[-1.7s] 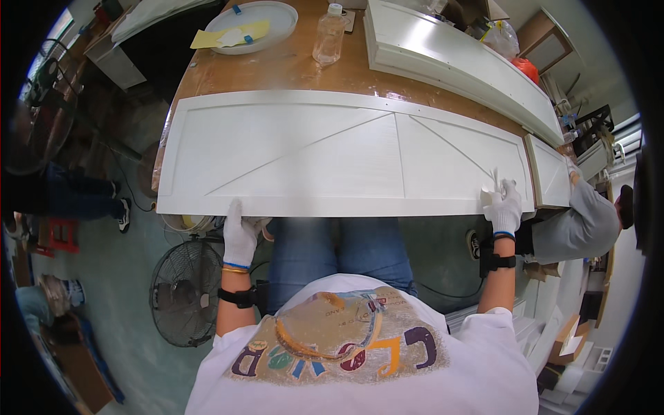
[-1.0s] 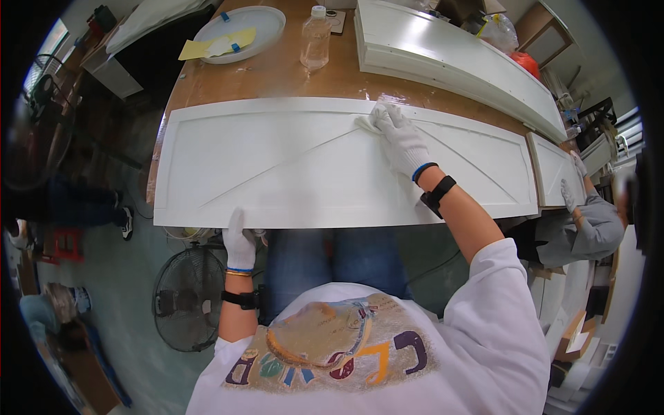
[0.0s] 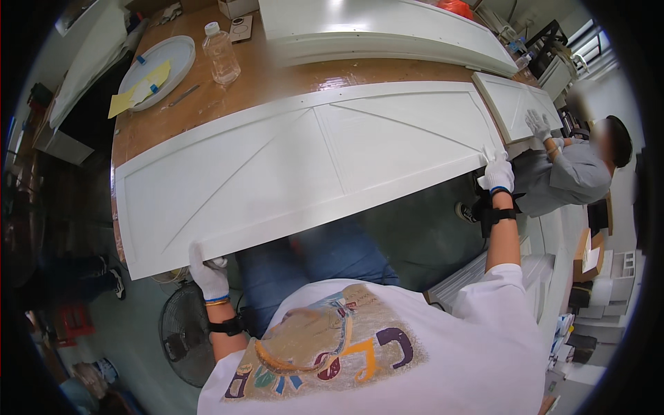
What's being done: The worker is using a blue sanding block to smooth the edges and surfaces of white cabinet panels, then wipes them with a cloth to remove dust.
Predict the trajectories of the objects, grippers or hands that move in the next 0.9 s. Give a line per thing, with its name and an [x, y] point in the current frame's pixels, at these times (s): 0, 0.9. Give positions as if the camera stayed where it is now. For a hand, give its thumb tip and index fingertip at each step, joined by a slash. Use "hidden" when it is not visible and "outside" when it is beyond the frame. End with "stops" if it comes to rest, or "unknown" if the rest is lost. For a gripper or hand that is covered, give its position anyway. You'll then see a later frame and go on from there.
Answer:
right hand: [487, 163]/[493, 154] [505, 162]/[519, 161]

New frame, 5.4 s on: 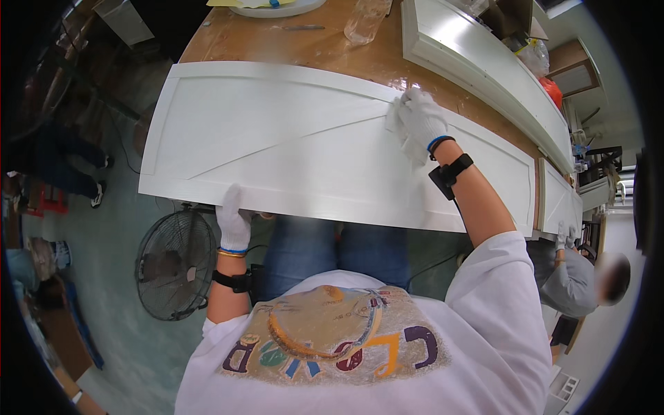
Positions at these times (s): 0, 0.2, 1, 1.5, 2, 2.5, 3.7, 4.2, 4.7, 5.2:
long white cabinet panel with diagonal braces: [365, 151] [370, 155] [355, 161] [374, 160] [380, 158] [398, 164] [378, 158] [353, 147] [332, 144] [308, 149]
white wiping cloth: [402, 124] [339, 148] [382, 174] [271, 213] [457, 231] [479, 229] [457, 172] [380, 47] [372, 57] [372, 57]
left hand: [237, 188]/[240, 178] [232, 188]/[234, 176] [236, 189]/[237, 181] [235, 180]/[242, 173] [220, 183]/[234, 172] [213, 182]/[232, 173] [226, 184]/[241, 177] [236, 188]/[249, 190] [243, 191]/[255, 193] [248, 195]/[260, 196]
right hand: [402, 104]/[408, 102] [330, 139]/[333, 133] [374, 144]/[377, 138] [244, 186]/[252, 175] [457, 224]/[467, 211] [506, 217]/[516, 212] [468, 156]/[473, 135] [389, 32]/[397, 15] [361, 36]/[363, 26] [275, 8]/[273, 5]

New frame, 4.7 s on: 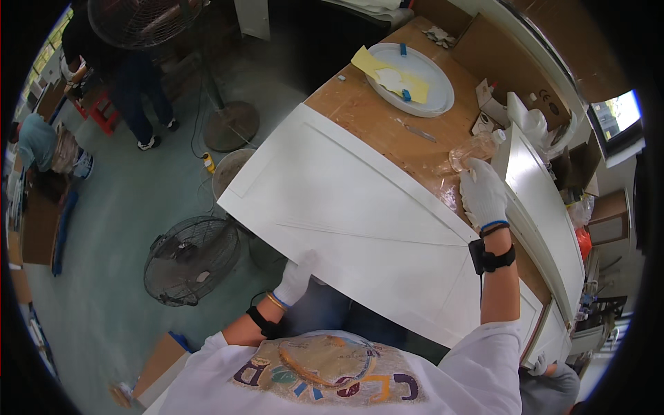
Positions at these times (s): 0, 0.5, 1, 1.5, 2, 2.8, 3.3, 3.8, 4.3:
long white cabinet panel with diagonal braces: [417, 265] [398, 260] [370, 262] [369, 276] [350, 277] [349, 275] [344, 266] [352, 261] [363, 261]
blue sanding block: [406, 95] [403, 96] [400, 96] [273, 191] [223, 198] [245, 177] [238, 162] [266, 179] [263, 181]
left hand: [312, 252]/[320, 258] [314, 257]/[321, 262] [324, 251]/[328, 256] [327, 247]/[337, 251] [330, 246]/[336, 259] [238, 220]/[257, 225] [244, 205]/[258, 195] [247, 202]/[255, 191] [248, 208]/[253, 199]
right hand: [467, 174]/[471, 163] [406, 100]/[404, 93] [395, 101]/[399, 93] [278, 194]/[273, 177] [223, 199]/[216, 192] [243, 185]/[243, 175] [237, 168]/[236, 158] [267, 187]/[263, 175] [265, 192]/[259, 179]

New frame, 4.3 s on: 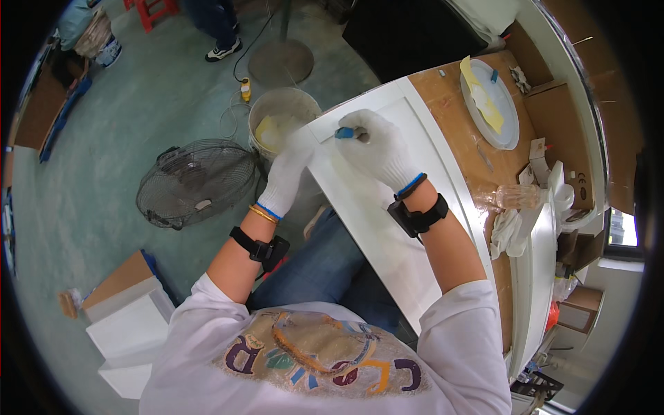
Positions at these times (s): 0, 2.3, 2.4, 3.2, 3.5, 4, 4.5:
long white cabinet panel with diagonal braces: [420, 254] [438, 259] [451, 274] [453, 282] [444, 270] [434, 258] [434, 258]
blue sanding block: [345, 133] [438, 284] [438, 282] [441, 301] [440, 317] [447, 315] [433, 304]
left hand: [306, 153]/[310, 145] [363, 249]/[369, 244] [361, 245]/[371, 241] [370, 236]/[370, 248] [347, 202]/[352, 216] [315, 222]/[301, 222] [94, 322]/[99, 247]
right hand: [345, 145]/[343, 129] [438, 289]/[442, 279] [439, 287]/[445, 274] [440, 307]/[449, 294] [438, 323]/[448, 310] [448, 321]/[456, 306] [436, 308]/[441, 292]

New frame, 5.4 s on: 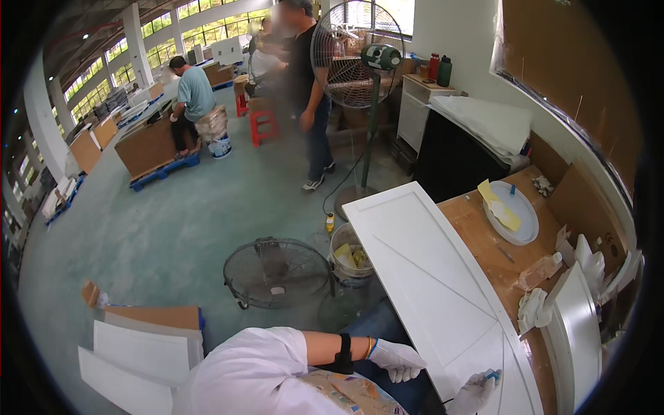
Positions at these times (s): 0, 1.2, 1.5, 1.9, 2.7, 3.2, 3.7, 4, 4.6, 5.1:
long white cabinet panel with diagonal braces: [456, 322] [456, 322] [456, 322] [456, 322] [474, 345] [475, 354] [472, 354] [472, 348] [472, 367] [462, 339]
blue sanding block: [493, 376] [485, 372] [483, 372] [481, 372] outside outside outside outside outside outside
left hand: [425, 365]/[410, 376] [416, 351]/[410, 364] [416, 351]/[410, 363] [405, 354]/[406, 363] [409, 348]/[405, 356] [412, 331]/[403, 349] [414, 333]/[406, 349] [413, 364]/[401, 365] [408, 371]/[402, 371] [411, 383]/[399, 382]
right hand: [492, 381]/[499, 370] [485, 377]/[492, 367] [486, 376]/[495, 366] [480, 377]/[490, 368] outside outside outside outside outside outside

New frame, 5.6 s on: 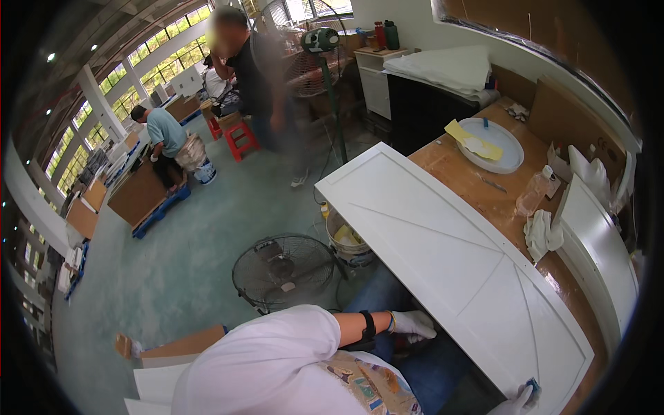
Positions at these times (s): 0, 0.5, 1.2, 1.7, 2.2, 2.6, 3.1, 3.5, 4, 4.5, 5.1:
long white cabinet panel with diagonal braces: [469, 278] [477, 288] [489, 307] [466, 312] [443, 315] [441, 318] [439, 317] [439, 319] stops
blue sanding block: [532, 387] [527, 395] outside hidden [578, 367] [576, 369] [574, 370] [573, 370] [574, 371] stops
left hand: [434, 335]/[423, 338] [431, 343]/[426, 344] [422, 299]/[424, 314] [404, 289]/[410, 294] [375, 272]/[379, 273] [376, 272]/[379, 273] [368, 272]/[374, 270] unknown
right hand: [534, 384]/[536, 381] [524, 395]/[531, 392] outside unknown

